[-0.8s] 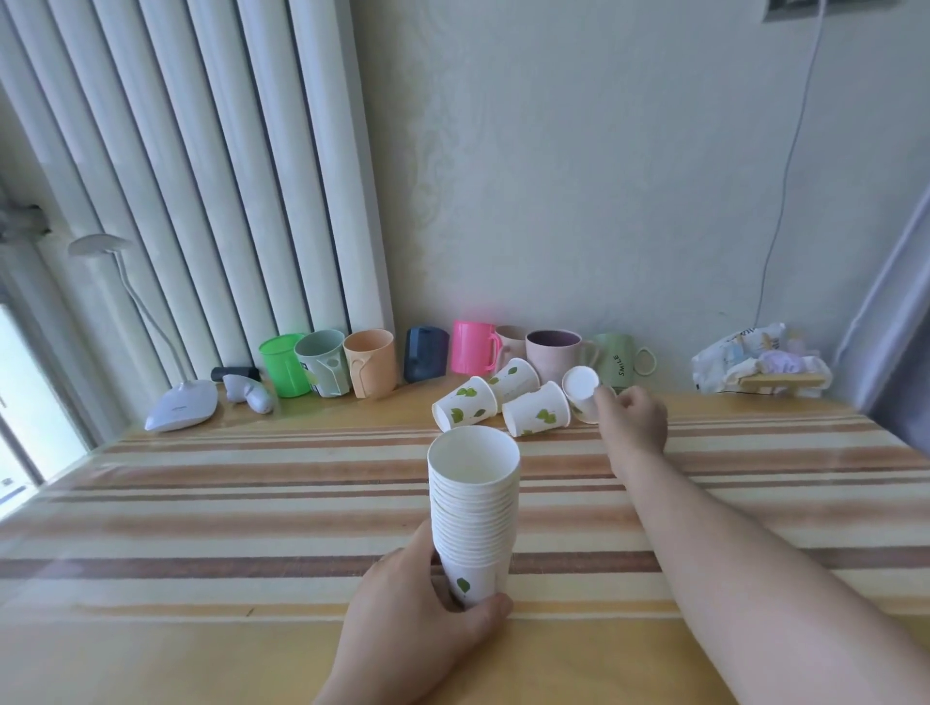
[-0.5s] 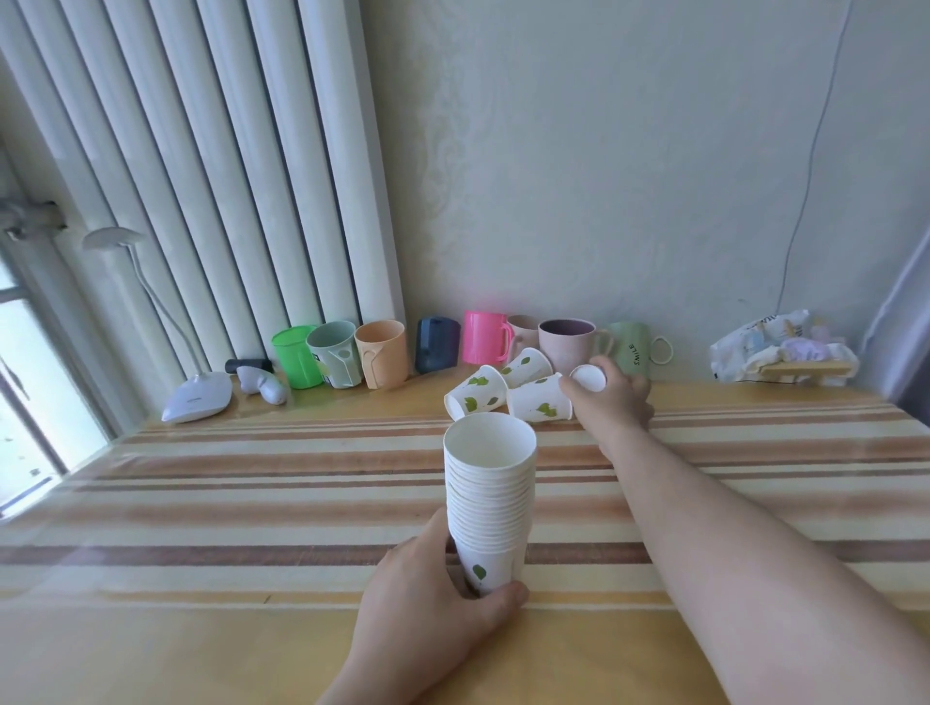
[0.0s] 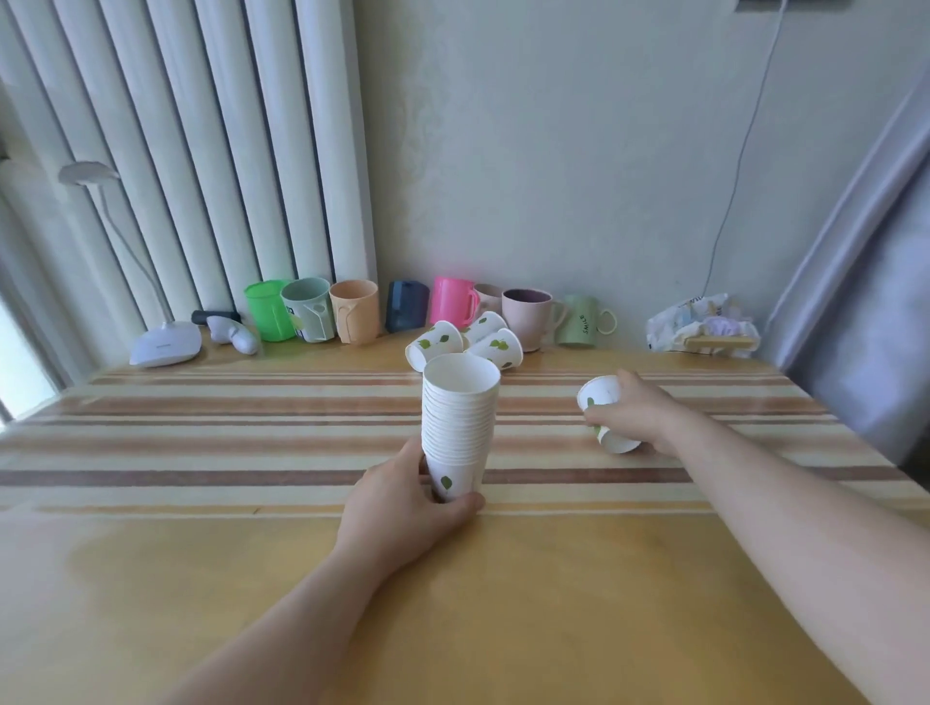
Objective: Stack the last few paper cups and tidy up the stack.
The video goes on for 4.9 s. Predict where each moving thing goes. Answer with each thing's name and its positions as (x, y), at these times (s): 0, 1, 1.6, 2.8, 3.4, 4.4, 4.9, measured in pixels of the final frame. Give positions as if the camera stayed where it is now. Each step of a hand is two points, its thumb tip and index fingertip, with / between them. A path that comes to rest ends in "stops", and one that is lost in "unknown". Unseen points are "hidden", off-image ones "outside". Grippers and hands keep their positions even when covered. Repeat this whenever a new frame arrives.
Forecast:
stack of white paper cups: (458, 426) (416, 393) (419, 388) stops
white paper cup with green print: (496, 350) (496, 350) (487, 362) (413, 337) hidden hidden hidden
white paper cup with green print: (484, 329) (484, 329) (484, 329) (484, 329) (488, 324) (469, 271) (417, 327)
left hand: (480, 500)/(447, 464) (441, 466)/(409, 437) (434, 455)/(405, 433) stops
right hand: (582, 417)/(605, 385) (515, 385)/(517, 347) (486, 349)/(498, 355) (419, 346)/(447, 306) (467, 328)/(498, 311) (473, 260)/(510, 240) (411, 334)/(454, 277)

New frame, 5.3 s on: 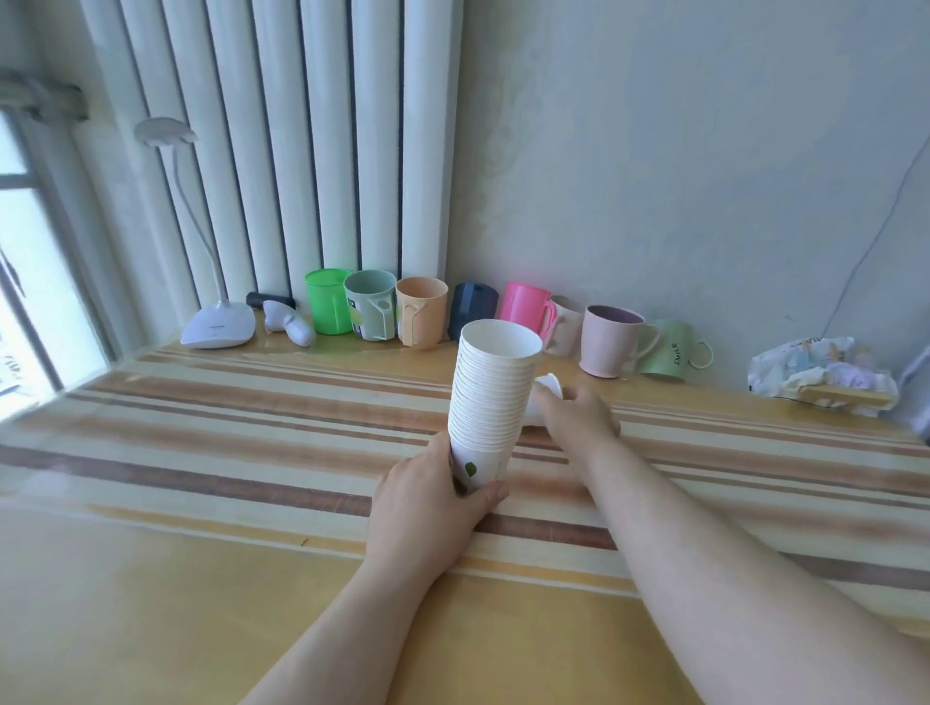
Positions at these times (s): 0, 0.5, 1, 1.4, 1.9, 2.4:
stack of white paper cups: (490, 404) (491, 408) (494, 408) (519, 412) (603, 446) (602, 449)
white paper cup with green print: (541, 400) (596, 392) (520, 305) hidden hidden hidden
left hand: (502, 480)/(464, 460) (507, 482)/(473, 459) (507, 491)/(472, 465) (530, 508)/(480, 470) (576, 553)/(560, 517) (549, 563)/(568, 513)
right hand: (529, 382)/(545, 396) (607, 366)/(613, 371) (481, 321)/(545, 215) (494, 473)/(526, 371) (564, 544)/(593, 489) (560, 559)/(581, 517)

